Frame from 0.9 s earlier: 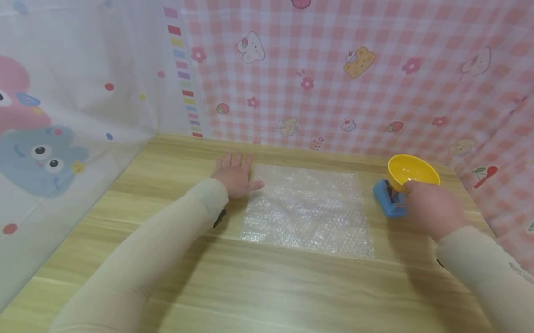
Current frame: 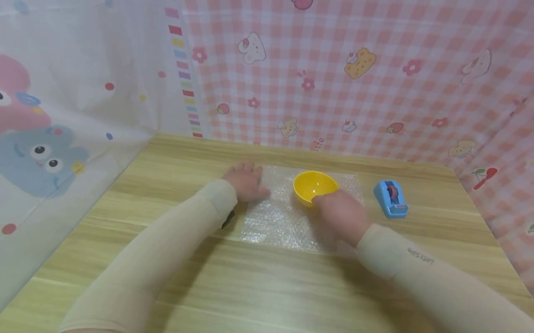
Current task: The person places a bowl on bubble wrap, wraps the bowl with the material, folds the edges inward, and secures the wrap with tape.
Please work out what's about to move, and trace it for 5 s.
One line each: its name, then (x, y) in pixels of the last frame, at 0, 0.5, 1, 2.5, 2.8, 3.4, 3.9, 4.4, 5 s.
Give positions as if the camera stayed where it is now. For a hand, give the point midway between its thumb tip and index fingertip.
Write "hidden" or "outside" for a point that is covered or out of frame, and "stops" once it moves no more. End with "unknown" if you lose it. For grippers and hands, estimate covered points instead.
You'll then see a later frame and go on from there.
yellow bowl: (315, 188) (308, 190) stops
left hand: (264, 178) (267, 182) (269, 182) (286, 174) (291, 178) (293, 185) (298, 191) (299, 195) (299, 196)

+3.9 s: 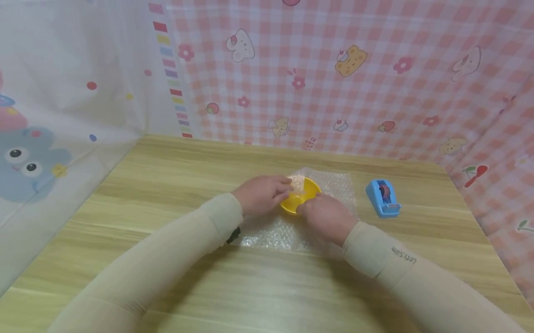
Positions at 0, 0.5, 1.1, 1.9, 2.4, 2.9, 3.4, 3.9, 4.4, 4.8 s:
clear bubble wrap sheet: (294, 216) (294, 217) (295, 217) (296, 218) (297, 218) (299, 218) (302, 219) stops
left hand: (290, 192) (291, 196) (291, 197) (293, 196) (295, 195) (297, 199) stops
right hand: (300, 217) (301, 217) (301, 217) (302, 217) (302, 218) (301, 215) (321, 198) (335, 183) (338, 195) (338, 194)

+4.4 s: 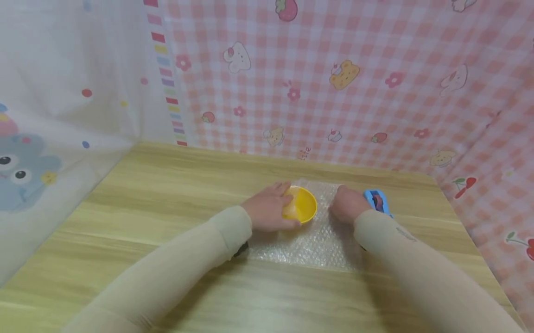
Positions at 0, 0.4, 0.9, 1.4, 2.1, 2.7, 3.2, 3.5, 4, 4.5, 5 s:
right hand: (332, 203) (333, 203) (333, 202) (334, 196) (335, 189) (329, 192) (325, 191) (323, 191) (318, 196) (311, 201) (304, 202)

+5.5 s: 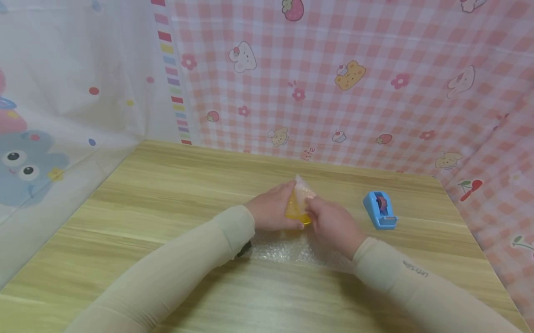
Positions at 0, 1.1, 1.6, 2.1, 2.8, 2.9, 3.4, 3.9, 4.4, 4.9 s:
right hand: (302, 207) (297, 211) (297, 210) (310, 197) (307, 199) (307, 199) (306, 199) (307, 200) (313, 202) (317, 207)

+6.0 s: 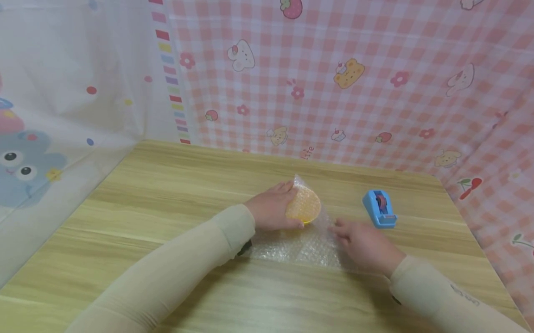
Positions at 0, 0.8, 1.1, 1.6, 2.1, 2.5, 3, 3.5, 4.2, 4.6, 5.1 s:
clear bubble wrap sheet: (301, 230) (301, 230) (301, 231) (301, 230) (301, 230) (301, 230) (301, 230) (300, 230) (294, 231) (290, 230) (287, 231)
right hand: (327, 231) (335, 248) (337, 255) (339, 255) (341, 251) (341, 250) (342, 239) (337, 225) (318, 210) (310, 203) (302, 196)

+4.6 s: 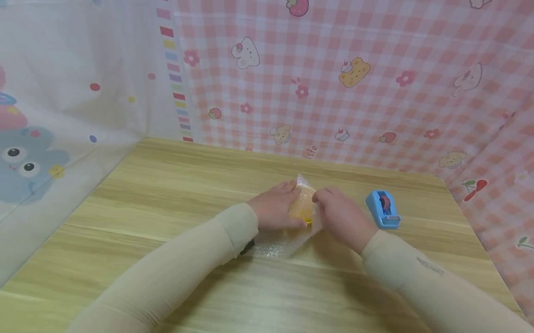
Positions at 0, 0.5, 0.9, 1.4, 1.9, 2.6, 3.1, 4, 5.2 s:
clear bubble wrap sheet: (293, 229) (290, 230) (288, 230) (286, 230) (286, 230) (284, 229) (280, 225) stops
left hand: (300, 203) (299, 202) (299, 203) (298, 203) (298, 202) (293, 199) (277, 199) (252, 222) (247, 234)
right hand: (313, 203) (306, 196) (299, 197) (300, 194) (299, 187) (298, 187) (294, 189) stops

